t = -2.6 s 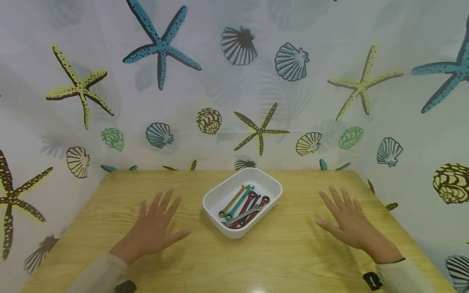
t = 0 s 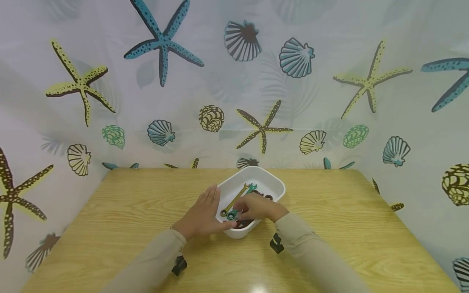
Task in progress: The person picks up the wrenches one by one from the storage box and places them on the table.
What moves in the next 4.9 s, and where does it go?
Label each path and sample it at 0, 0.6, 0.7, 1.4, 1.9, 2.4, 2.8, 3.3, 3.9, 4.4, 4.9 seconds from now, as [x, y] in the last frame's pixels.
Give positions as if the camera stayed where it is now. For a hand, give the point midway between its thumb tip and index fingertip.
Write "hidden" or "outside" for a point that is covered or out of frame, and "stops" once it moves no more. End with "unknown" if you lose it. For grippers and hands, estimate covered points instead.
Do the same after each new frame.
silver open-end wrench: [245, 215] [245, 216] [244, 216] [243, 214] [242, 209] [247, 195] [261, 191] [283, 216] [282, 246] [280, 253] [281, 254]
right hand: [238, 211] [238, 216] [238, 216] [236, 214] [239, 207] [243, 193] [254, 186] [279, 203] [278, 233] [277, 240] [280, 242]

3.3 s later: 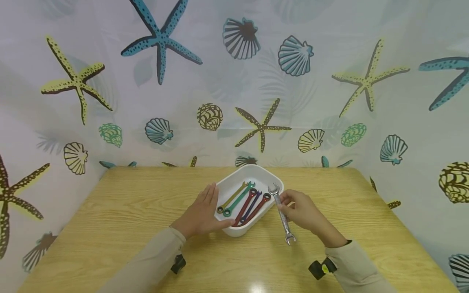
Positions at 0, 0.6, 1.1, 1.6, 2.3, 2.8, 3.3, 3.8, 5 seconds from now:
silver open-end wrench: [282, 214] [280, 244] [279, 251] stops
right hand: [277, 202] [277, 231] [276, 238] [279, 240] [278, 240] [274, 225] [258, 193] [237, 185] [232, 195]

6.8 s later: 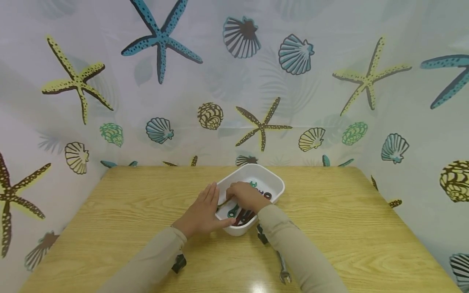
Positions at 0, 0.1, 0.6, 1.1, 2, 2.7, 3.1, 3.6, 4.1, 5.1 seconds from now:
gold ratchet wrench: [233, 196] [234, 195] [239, 190] [252, 179] [295, 219] [296, 249] [294, 249] [295, 249] [294, 250] [291, 252]
right hand: [232, 197] [232, 196] [239, 189] [250, 179] [289, 212] [290, 238] stops

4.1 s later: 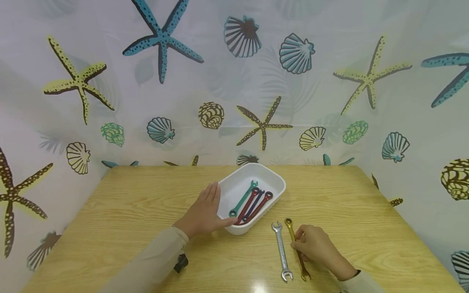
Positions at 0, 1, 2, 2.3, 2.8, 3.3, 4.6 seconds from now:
right hand: [292, 239] [291, 235] [257, 196] [247, 193] [239, 194] [237, 198] [241, 202]

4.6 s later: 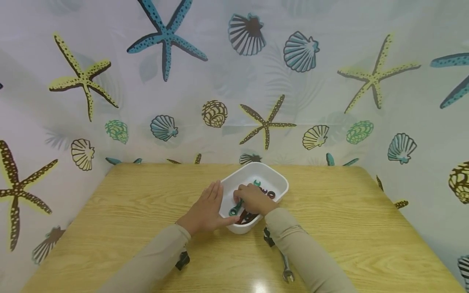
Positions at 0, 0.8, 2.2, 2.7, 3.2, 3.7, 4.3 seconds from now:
green ratchet wrench: [245, 199] [244, 197] [239, 196] [249, 183] [284, 185] [308, 215] [314, 243]
right hand: [243, 202] [240, 202] [234, 197] [243, 185] [273, 185] [295, 206] [305, 224]

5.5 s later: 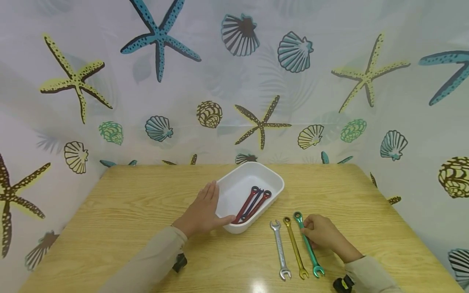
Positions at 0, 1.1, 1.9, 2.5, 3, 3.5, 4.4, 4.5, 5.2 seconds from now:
green ratchet wrench: [309, 243] [309, 246] [310, 258] [310, 258] [310, 258] [310, 258] hidden hidden hidden
right hand: [300, 225] [301, 226] [301, 210] [264, 192] [244, 196] [242, 200] [244, 206] stops

